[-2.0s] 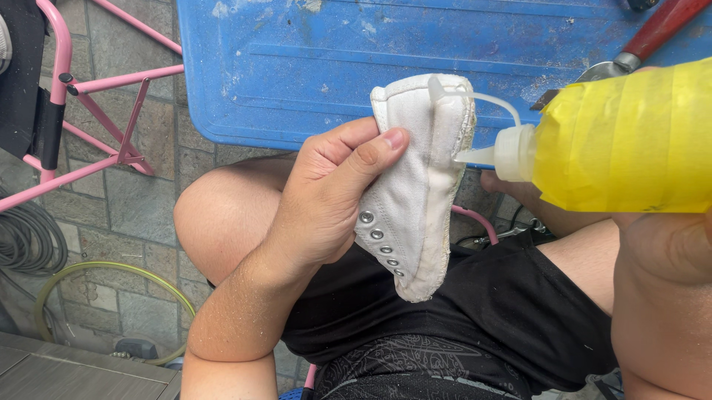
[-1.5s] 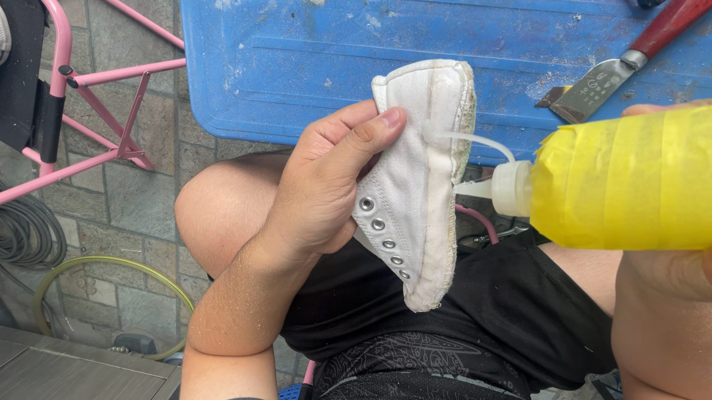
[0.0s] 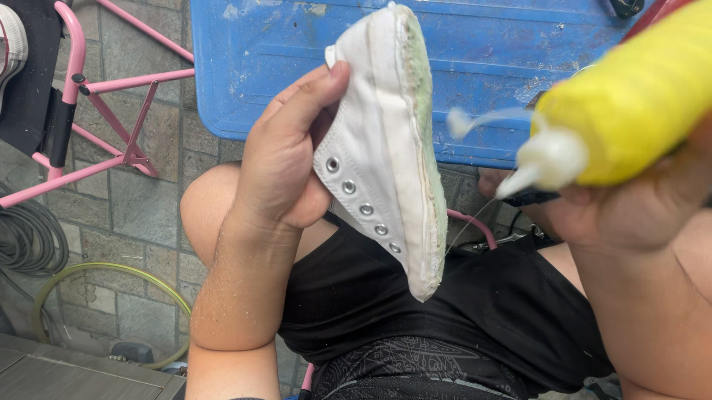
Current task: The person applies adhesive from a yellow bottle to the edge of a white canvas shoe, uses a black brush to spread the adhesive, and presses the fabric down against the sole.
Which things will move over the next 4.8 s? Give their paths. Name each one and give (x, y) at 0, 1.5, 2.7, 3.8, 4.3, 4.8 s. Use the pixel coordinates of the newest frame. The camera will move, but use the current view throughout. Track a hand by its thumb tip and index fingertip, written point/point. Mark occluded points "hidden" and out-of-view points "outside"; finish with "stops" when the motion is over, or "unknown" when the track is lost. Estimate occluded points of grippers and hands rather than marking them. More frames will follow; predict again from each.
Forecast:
white canvas shoe upper: (387, 150) (440, 179) (453, 184) (455, 191) (447, 189) (439, 186)
yellow adhesive bottle: (634, 102) (588, 22) stops
black brush: hidden (613, 126) (619, 178) (609, 192) (607, 193) (594, 191)
left hand: (333, 65)/(372, 73) (418, 151)/(449, 154) (431, 182)/(461, 173) (436, 191)/(461, 192) (425, 173)/(456, 169) (420, 140)/(453, 141)
right hand: outside/(592, 113) (702, 169)/(645, 141) (681, 188)/(662, 187) (690, 215)/(675, 208) (671, 228)/(653, 211) (597, 226)/(616, 206)

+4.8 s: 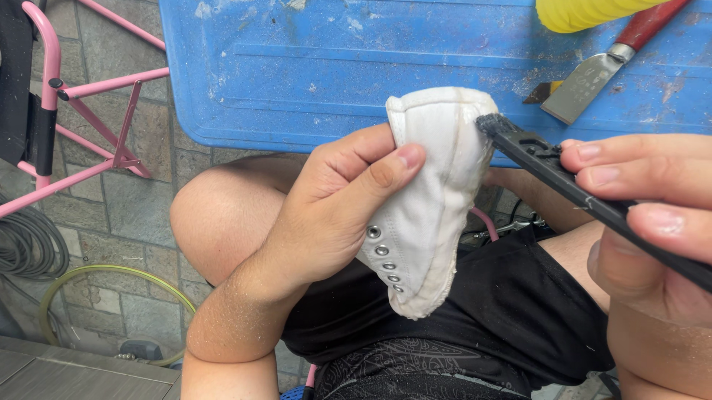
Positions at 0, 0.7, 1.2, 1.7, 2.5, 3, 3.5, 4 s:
white canvas shoe upper: (432, 200) (432, 154) (430, 149) (417, 145) (397, 125) (382, 114) (364, 110) (344, 141)
black brush: (601, 203) (577, 290) (586, 302) (557, 338) (539, 322) (544, 327) (558, 348) (687, 131)
left hand: (409, 153)/(446, 150) (393, 95)/(432, 87) (381, 75)/(424, 71) (365, 55)/(402, 67) (317, 34)/(355, 46) (282, 29)/(323, 33) (246, 37)/(286, 32) (208, 103)/(269, 41)
right hand: (603, 243)/(625, 220) (556, 305)/(595, 269) (587, 304)/(610, 280) (548, 363)/(570, 332) (539, 321)/(548, 318) (534, 316)/(548, 316) (536, 335)/(549, 313) outside

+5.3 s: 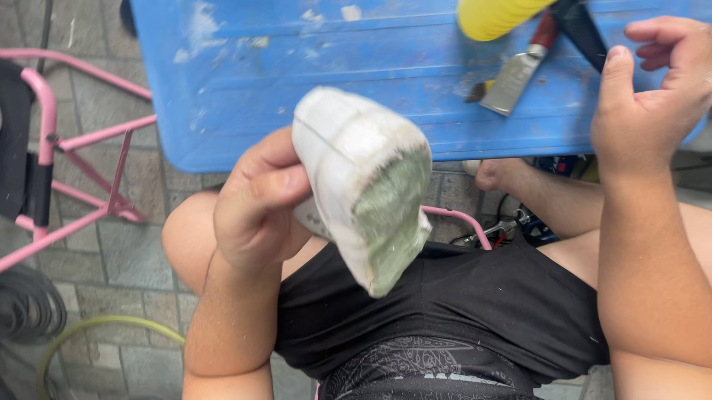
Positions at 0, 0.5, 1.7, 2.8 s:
white canvas shoe upper: (365, 183) (458, 278) (607, 393) outside
left hand: (293, 174)/(338, 143) (461, 235)/(501, 236) (683, 294)/(653, 308) (679, 50)/(656, 52)
right hand: (625, 75)/(634, 55) (553, 199)/(496, 184) (701, 343)/(664, 342) outside

